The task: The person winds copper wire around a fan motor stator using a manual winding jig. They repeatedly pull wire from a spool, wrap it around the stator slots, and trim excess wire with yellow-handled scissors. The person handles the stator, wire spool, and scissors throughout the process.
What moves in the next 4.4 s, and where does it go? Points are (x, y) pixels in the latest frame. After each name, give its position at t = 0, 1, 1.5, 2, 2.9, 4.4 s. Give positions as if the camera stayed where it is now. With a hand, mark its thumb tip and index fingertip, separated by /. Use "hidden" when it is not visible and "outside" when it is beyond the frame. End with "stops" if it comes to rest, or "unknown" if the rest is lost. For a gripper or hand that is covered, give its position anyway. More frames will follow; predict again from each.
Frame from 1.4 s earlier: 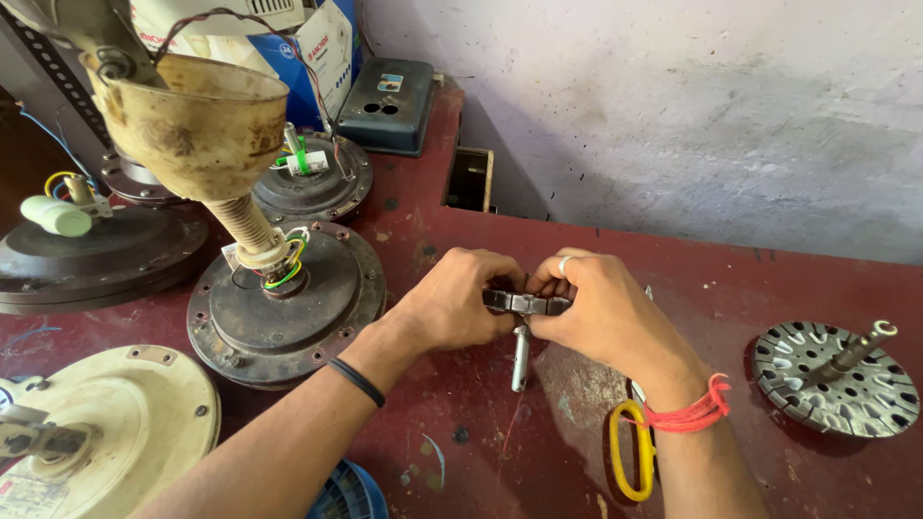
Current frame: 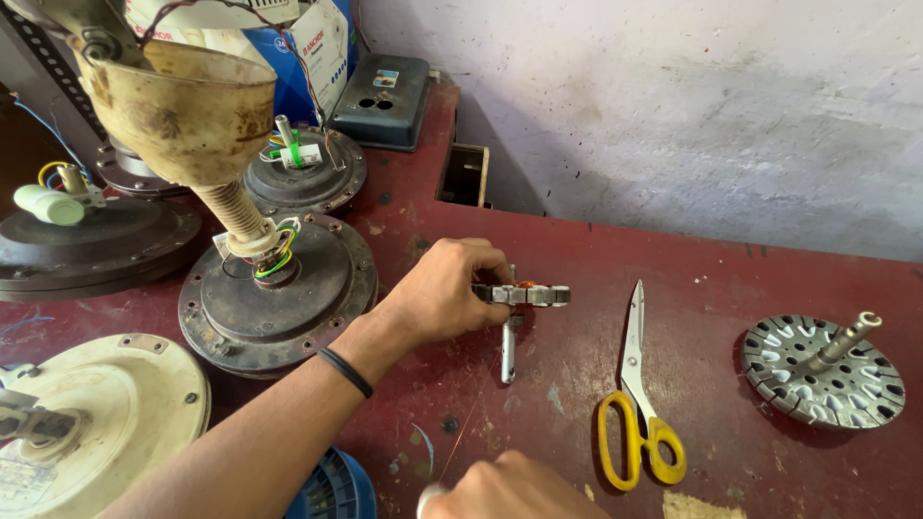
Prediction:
thin copper wire: (456, 444) hidden hidden (472, 396) hidden (532, 338)
left hand: (501, 311)/(501, 287) (502, 314)/(505, 286) (507, 309)/(514, 283) (505, 314)/(511, 288) (504, 309)/(513, 285) (513, 278)/(510, 277)
right hand: outside (453, 512)/(480, 507) (514, 335)/(514, 323) (514, 340)/(510, 339) (516, 372)/(525, 378) (564, 269)/(542, 259)

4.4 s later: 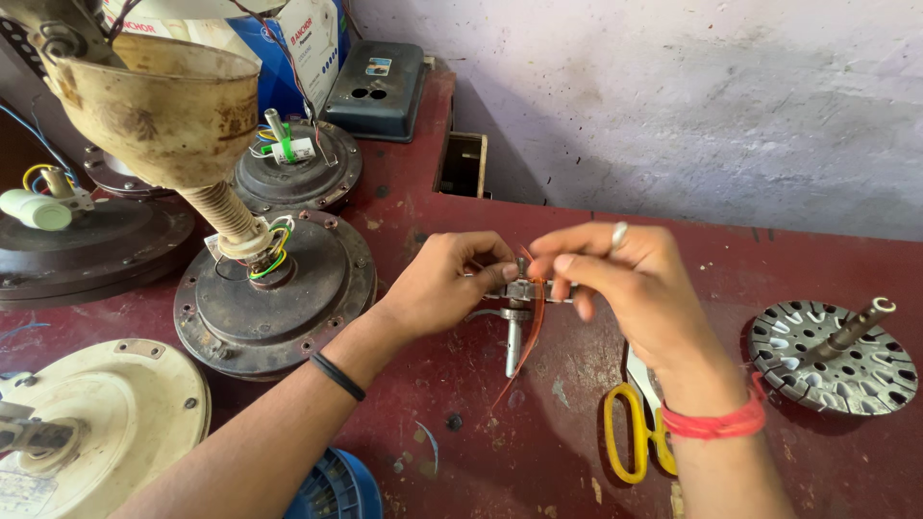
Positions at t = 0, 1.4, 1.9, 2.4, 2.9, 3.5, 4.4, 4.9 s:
thin copper wire: (532, 334) (518, 396) (557, 372) (560, 406) (502, 509) hidden hidden hidden
left hand: (512, 271)/(509, 270) (494, 277)/(491, 271) (502, 347)/(501, 338) (500, 301)/(517, 275) (501, 298)/(515, 277) (507, 303)/(520, 273) (511, 301)/(523, 275) (518, 292)/(524, 255)
right hand: (563, 261)/(541, 252) (530, 306)/(526, 284) (529, 319)/(523, 290) (565, 329)/(553, 335) (509, 433)/(499, 444) (538, 302)/(517, 317) (544, 501)/(549, 490) outside

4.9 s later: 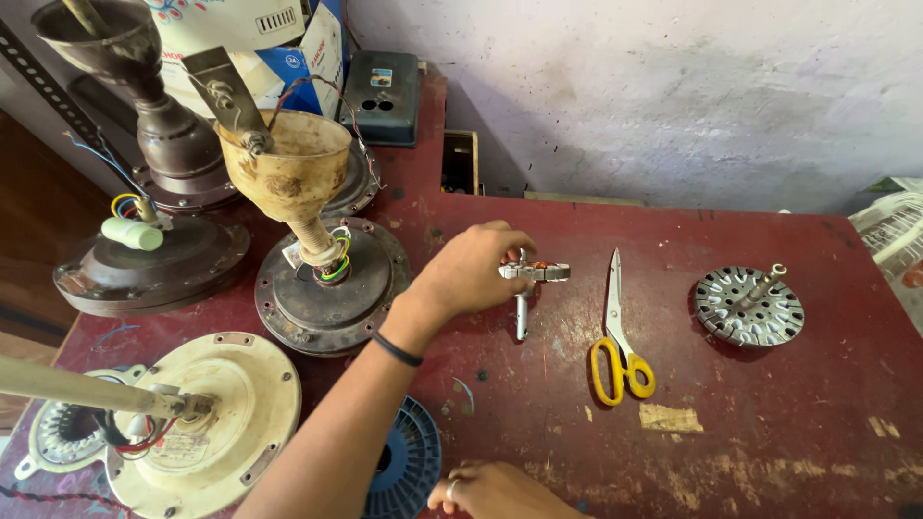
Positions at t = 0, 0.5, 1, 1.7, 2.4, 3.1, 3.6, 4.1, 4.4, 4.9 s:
blue wire spool: (392, 461) (386, 452) (415, 460) (409, 451) (408, 419) (399, 414) (419, 411) (413, 419) (412, 419) (402, 440)
thin copper wire: hidden hidden (559, 340) (562, 336) (565, 331) (557, 323) (554, 320) (537, 338) (527, 348) (519, 359)
left hand: (529, 283)/(531, 255) (402, 516)/(370, 382) (407, 502)/(456, 402) outside/(467, 411) (387, 496)/(460, 387) (371, 483)/(444, 375) (445, 489)/(429, 344) (399, 492)/(452, 372) (420, 496)/(444, 362) (443, 474)/(434, 377)
right hand: (448, 510)/(436, 502) (464, 505)/(461, 508) (490, 464)/(490, 458) (463, 453)/(475, 452) (457, 429)/(465, 431) (458, 428)/(465, 428) (467, 427)/(470, 429) (463, 435)/(468, 440) (461, 436)/(467, 443) (455, 442)/(460, 442)

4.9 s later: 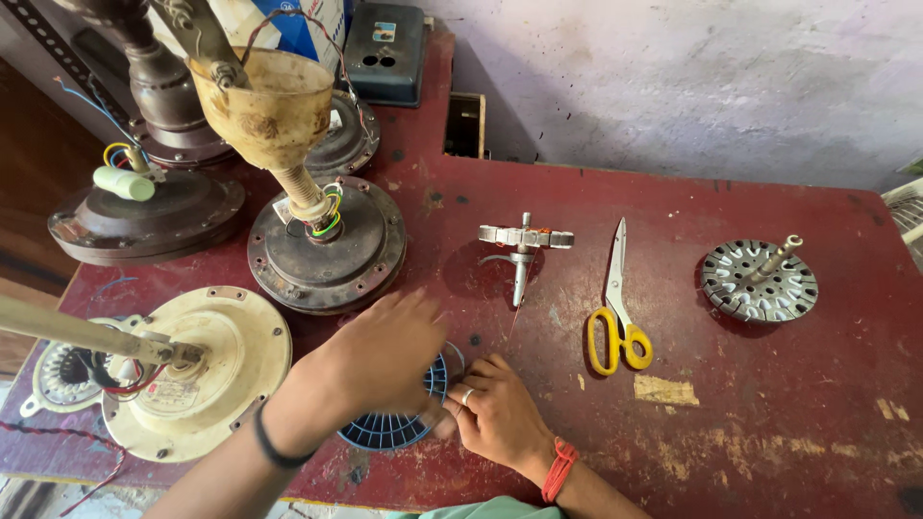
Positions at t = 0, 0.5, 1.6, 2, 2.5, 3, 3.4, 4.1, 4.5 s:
thin copper wire: (513, 324) (503, 354) (508, 393) (509, 407) (509, 374) (523, 367) (524, 353) (525, 332) (525, 341)
left hand: (429, 432)/(426, 338) (526, 250)/(560, 212) (507, 229)/(522, 233) (512, 270)/(493, 294) (513, 329)/(512, 339) (517, 281)/(529, 295) (532, 275)/(524, 300) (510, 319)/(517, 326) (518, 291)/(517, 309)
right hand: (445, 403)/(450, 403) (533, 314)/(528, 313) (510, 261)/(497, 269) (511, 332)/(500, 337) (535, 272)/(524, 278) (521, 282)/(518, 290) (514, 360)/(514, 367) (521, 272)/(518, 271) (521, 343)/(518, 346)

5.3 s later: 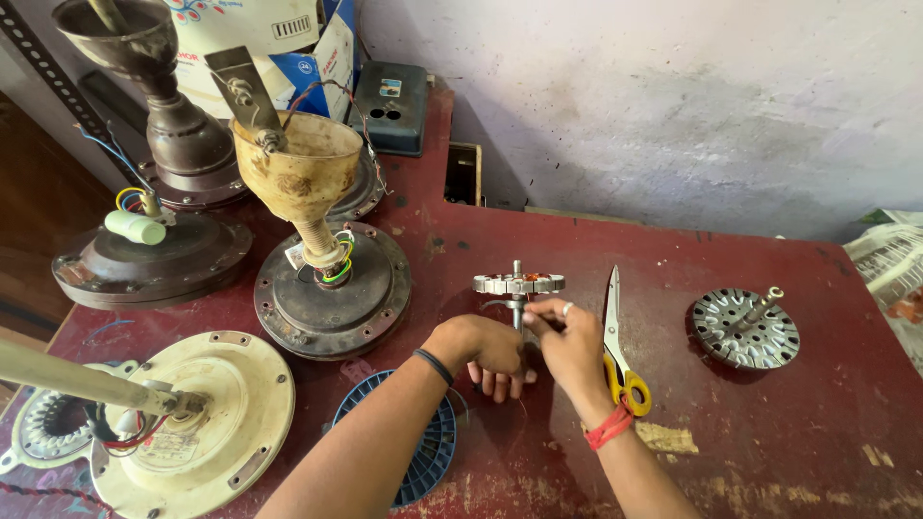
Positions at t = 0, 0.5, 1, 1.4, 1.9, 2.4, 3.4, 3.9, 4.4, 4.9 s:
small fan stator with shaft: (518, 285) (542, 291) (580, 333) (546, 292) (508, 266) (501, 283) (504, 281) (498, 283) stops
yellow-handled scissors: (614, 349) (614, 349) (614, 349) (611, 350) (529, 324) (508, 321) stops
thin copper wire: (524, 407) hidden hidden hidden (512, 429) hidden hidden (508, 438) stops
left hand: (520, 377)/(518, 394) (550, 329)/(526, 339) (565, 347)/(600, 313) (530, 291)/(544, 258) (497, 273)/(502, 257) (487, 288)/(497, 274) (490, 264)/(496, 256) (474, 243)/(475, 237) (485, 263)/(487, 255) (473, 245)/(477, 241)
right hand: (528, 317)/(525, 308) (539, 393)/(537, 391) (519, 398)/(519, 390) (571, 380)/(580, 370) (519, 354)/(542, 318) (535, 351)/(533, 336) (497, 346)/(495, 345) (494, 368)/(503, 357) (501, 409)/(501, 407) (481, 319)/(482, 318)

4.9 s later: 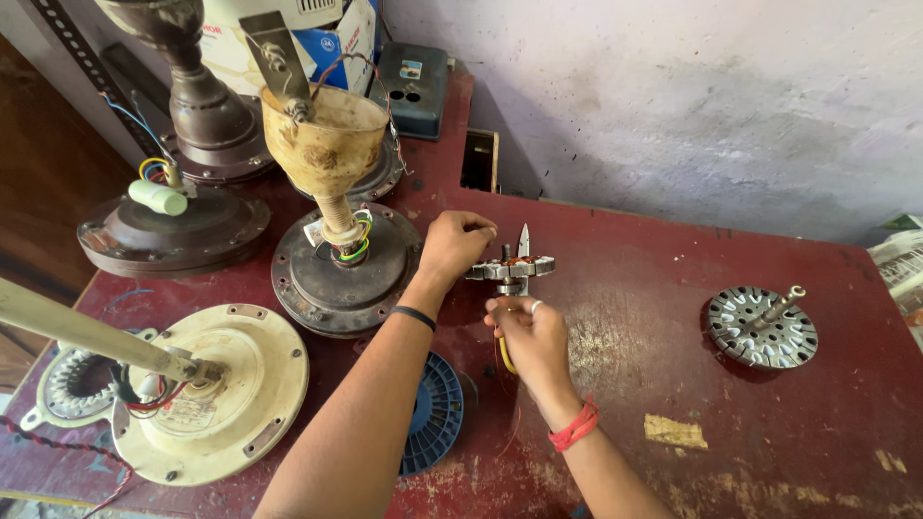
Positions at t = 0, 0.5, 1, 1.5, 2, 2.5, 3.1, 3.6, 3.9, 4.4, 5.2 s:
thin copper wire: (516, 418) (518, 420) (519, 422) (510, 385) (502, 353) (481, 325) hidden hidden hidden hidden hidden
left hand: (489, 231)/(493, 227) (494, 239)/(497, 239) (495, 242)/(498, 243) (490, 237)/(497, 240) (497, 243)/(499, 239) (482, 291)/(464, 285) (512, 286)/(481, 288) (509, 340)/(501, 358) (517, 367)/(498, 368) (509, 277)/(515, 258) (511, 277)/(516, 258)
right hand: (494, 306)/(495, 305) (505, 288)/(501, 286) (504, 285)/(499, 280) (464, 320)/(457, 321) (508, 385)/(504, 386) (500, 389)/(497, 394) (495, 400)/(494, 404) (533, 315)/(521, 329) (507, 284)/(501, 290) (519, 288)/(506, 293) (544, 445)/(533, 444)

